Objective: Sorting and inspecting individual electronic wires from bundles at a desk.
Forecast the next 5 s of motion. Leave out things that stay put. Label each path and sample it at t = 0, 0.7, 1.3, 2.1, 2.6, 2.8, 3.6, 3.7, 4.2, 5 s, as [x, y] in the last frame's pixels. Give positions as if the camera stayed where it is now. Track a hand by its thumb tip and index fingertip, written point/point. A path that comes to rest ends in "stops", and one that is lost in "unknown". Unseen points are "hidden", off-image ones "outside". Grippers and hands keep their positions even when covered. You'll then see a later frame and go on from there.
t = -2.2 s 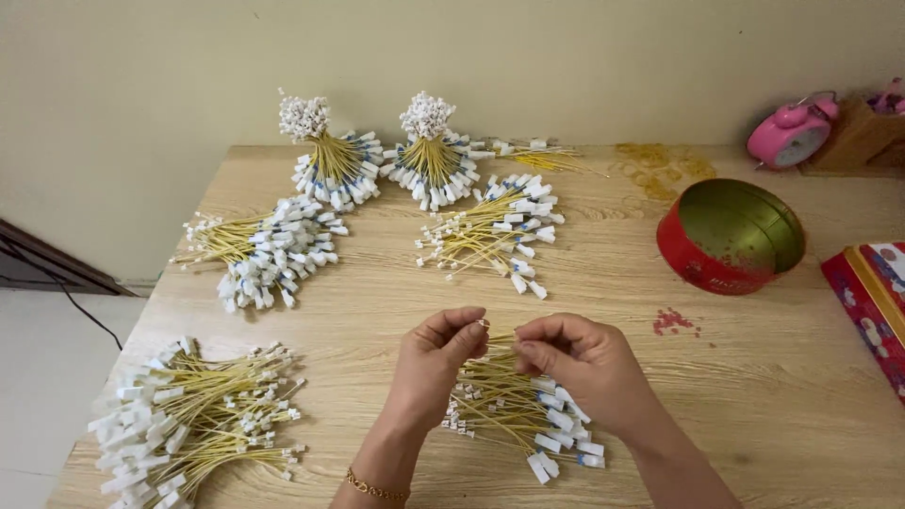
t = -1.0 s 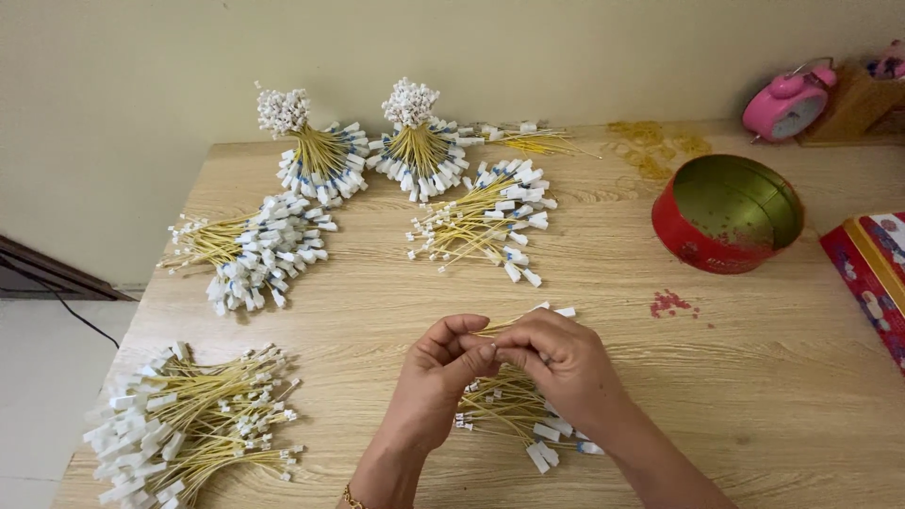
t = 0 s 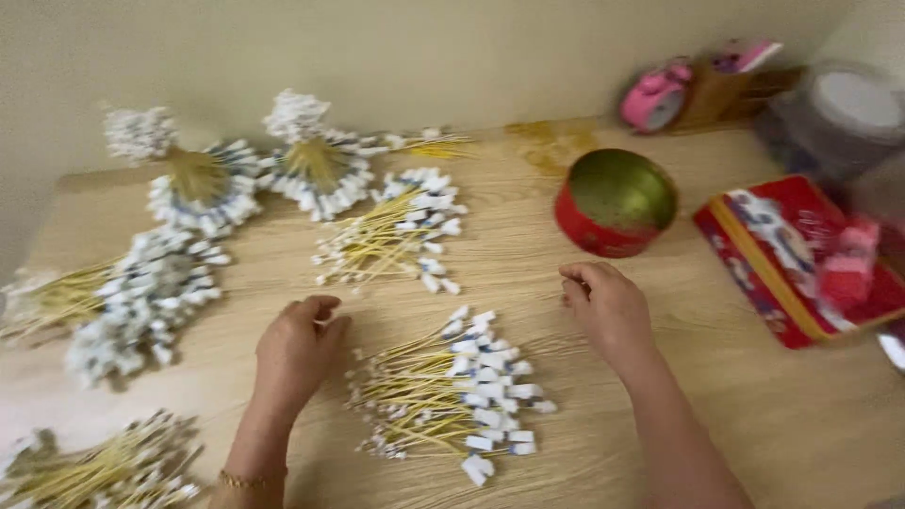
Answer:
yellow wire with white connectors: hidden [392, 272] [395, 297] [403, 344] [408, 352] [405, 353] [395, 350] [402, 346] hidden hidden
left hand: [345, 322]/[337, 309] [358, 287]/[354, 279] [364, 323]/[363, 314] [390, 347]/[387, 327] [399, 358]/[395, 330] [397, 357]/[394, 331] [391, 370]/[386, 339] [387, 371]/[385, 343] [327, 298]/[327, 280] [329, 275]/[328, 270]
right hand: [568, 283]/[564, 272] [556, 287]/[560, 282] [523, 283]/[528, 279] [413, 355]/[406, 338] [414, 361]/[417, 348] [410, 366]/[407, 356] [406, 367]/[398, 360] [414, 363]/[405, 360] [518, 296]/[532, 294] [504, 305]/[495, 302]

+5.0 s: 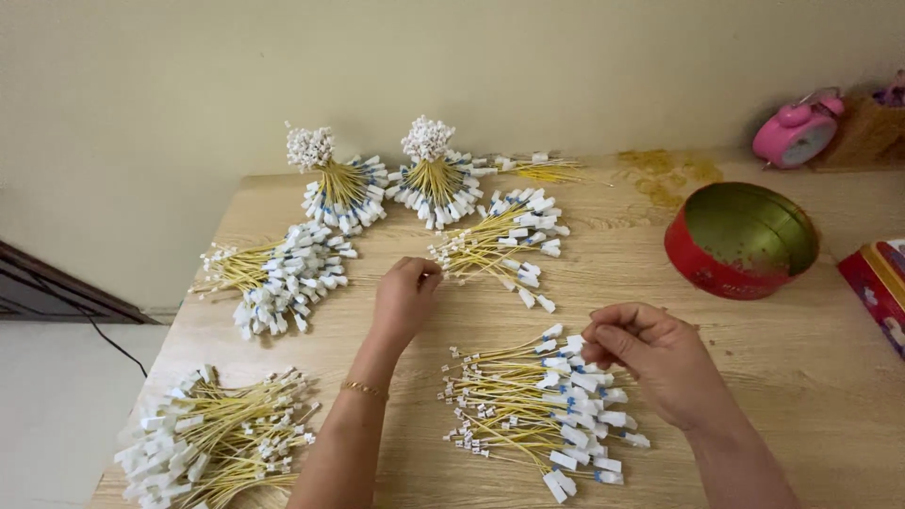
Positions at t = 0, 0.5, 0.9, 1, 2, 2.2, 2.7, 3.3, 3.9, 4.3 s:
yellow wire with white connectors: hidden [482, 287] [479, 286] [481, 286] [518, 352] stops
left hand: [437, 276]/[435, 272] [448, 301]/[445, 290] [450, 296]/[444, 286] [454, 296]/[452, 288] [502, 361]/[507, 343] [507, 366]/[507, 340] [509, 368]/[508, 341] [502, 371]/[506, 343] [507, 379]/[509, 350] [510, 381]/[512, 348]
right hand: [604, 329]/[595, 325] [584, 347]/[572, 342] [571, 351]/[559, 349] [569, 351]/[557, 349] [527, 368]/[528, 353] [526, 373]/[526, 359] [524, 381]/[523, 368] [523, 387]/[520, 376] [525, 389]/[526, 377] [526, 390]/[521, 383]

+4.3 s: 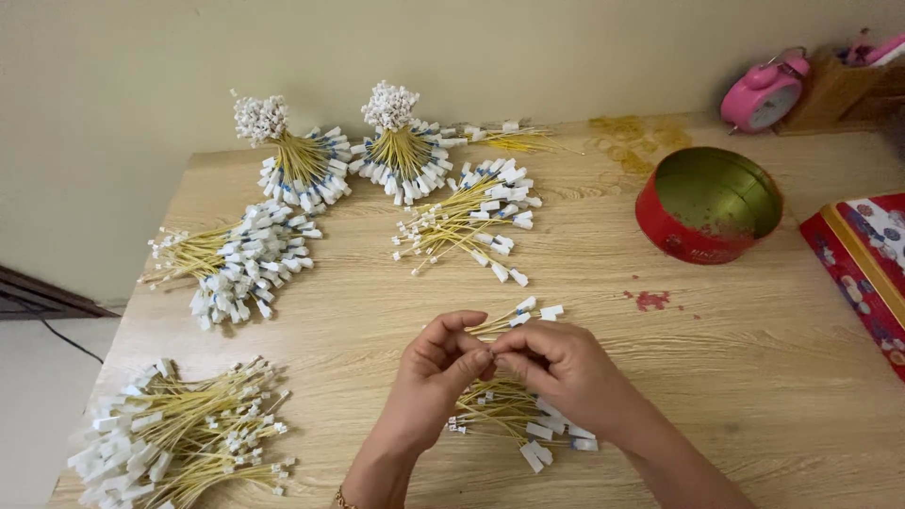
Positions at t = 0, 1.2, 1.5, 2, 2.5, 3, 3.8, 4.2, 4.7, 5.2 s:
yellow wire with white connectors: hidden hidden hidden [466, 239] [452, 268] [438, 267] [464, 254] [485, 320] [493, 323] [502, 321]
left hand: [485, 355]/[486, 322] [417, 292]/[411, 276] [442, 265]/[438, 255] [437, 245]/[430, 237] [428, 289]/[423, 290] [425, 306]/[420, 301] [447, 269]/[437, 245] [477, 337]/[467, 305] [485, 356]/[478, 319] [473, 379]/[472, 344]
right hand: [500, 363]/[495, 357] [633, 276]/[638, 277] [643, 274]/[645, 276] [629, 269]/[633, 266] [575, 277]/[579, 277] [485, 328]/[475, 319] [529, 313]/[522, 300] [496, 344]/[496, 328] [498, 364]/[499, 352] [502, 375]/[499, 369]

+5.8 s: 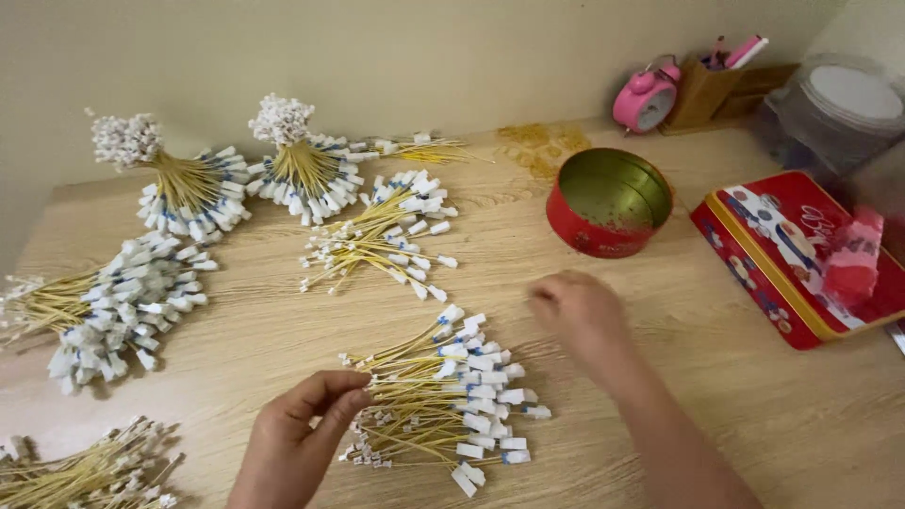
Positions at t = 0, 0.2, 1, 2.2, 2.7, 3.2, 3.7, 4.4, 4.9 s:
yellow wire with white connectors: hidden hidden [349, 228] [384, 357] [391, 351] [393, 353] [414, 343] [397, 351] [397, 351]
left hand: [361, 400]/[366, 383] [322, 357]/[315, 348] [309, 250]/[310, 242] [361, 365]/[373, 368] [376, 382]/[369, 354] [374, 386]/[365, 355] [382, 390]/[380, 363] [312, 288]/[313, 273] [344, 255]/[336, 253]
right hand: [526, 302]/[532, 293] [540, 295]/[553, 288] [541, 296]/[541, 293] [392, 386]/[389, 371] [395, 389]/[388, 376] [395, 392]/[390, 381] [406, 383]/[401, 369] [541, 288]/[552, 284] [506, 311]/[499, 311]

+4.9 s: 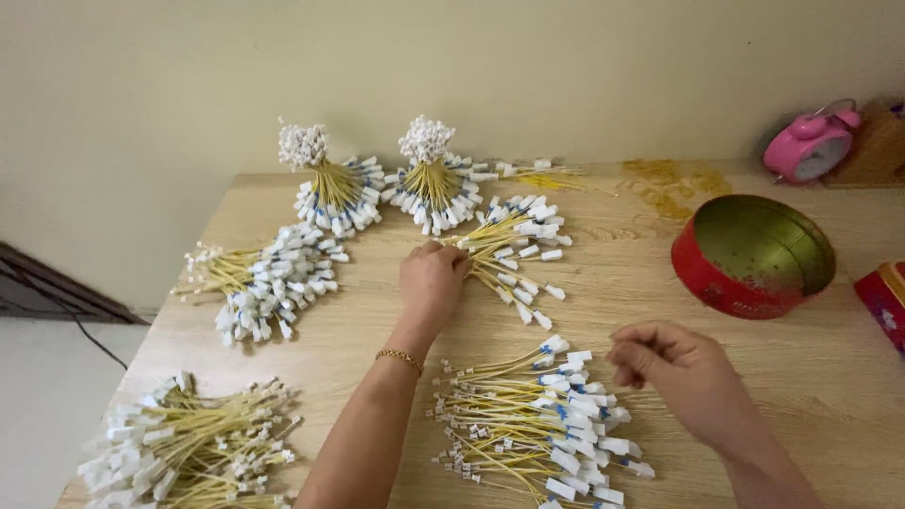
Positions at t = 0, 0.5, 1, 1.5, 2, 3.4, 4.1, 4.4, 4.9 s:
yellow wire with white connectors: [484, 260] [492, 275] [521, 364] [527, 367] [522, 368] hidden hidden hidden hidden
yellow wire with white connectors: hidden hidden hidden hidden hidden hidden hidden [491, 243] [497, 285]
left hand: [469, 260]/[462, 257] [466, 276]/[463, 269] [503, 372]/[500, 346] [512, 389]/[505, 351] [511, 396]/[509, 356] [442, 277]/[444, 264] [468, 246]/[471, 236] [468, 236]/[468, 230] [467, 290]/[472, 280]
right hand: [628, 348]/[618, 346] [592, 379]/[583, 368] [527, 384]/[529, 368] [532, 401]/[525, 390] [531, 403]/[529, 390] [672, 339]/[686, 355] [680, 330]/[690, 334] [672, 324]/[669, 320] [579, 341]/[571, 333]

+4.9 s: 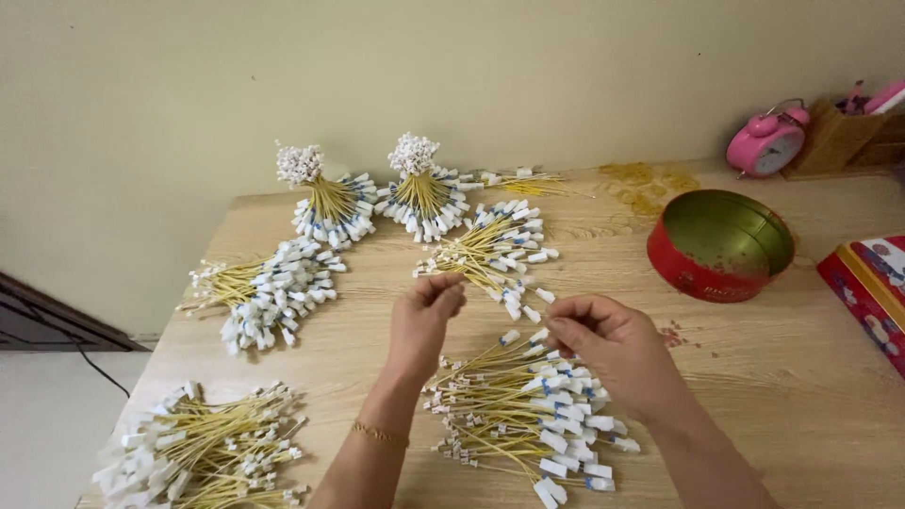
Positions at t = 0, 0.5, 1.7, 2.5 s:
yellow wire with white connectors: [484, 283] [497, 346] [484, 361] hidden
left hand: [456, 289]/[461, 280] [487, 357]/[481, 328] [478, 386]/[476, 354] [431, 252]/[429, 246]
right hand: [559, 325]/[552, 319] [511, 365]/[506, 350] [486, 389]/[483, 387] [722, 352]/[731, 348]

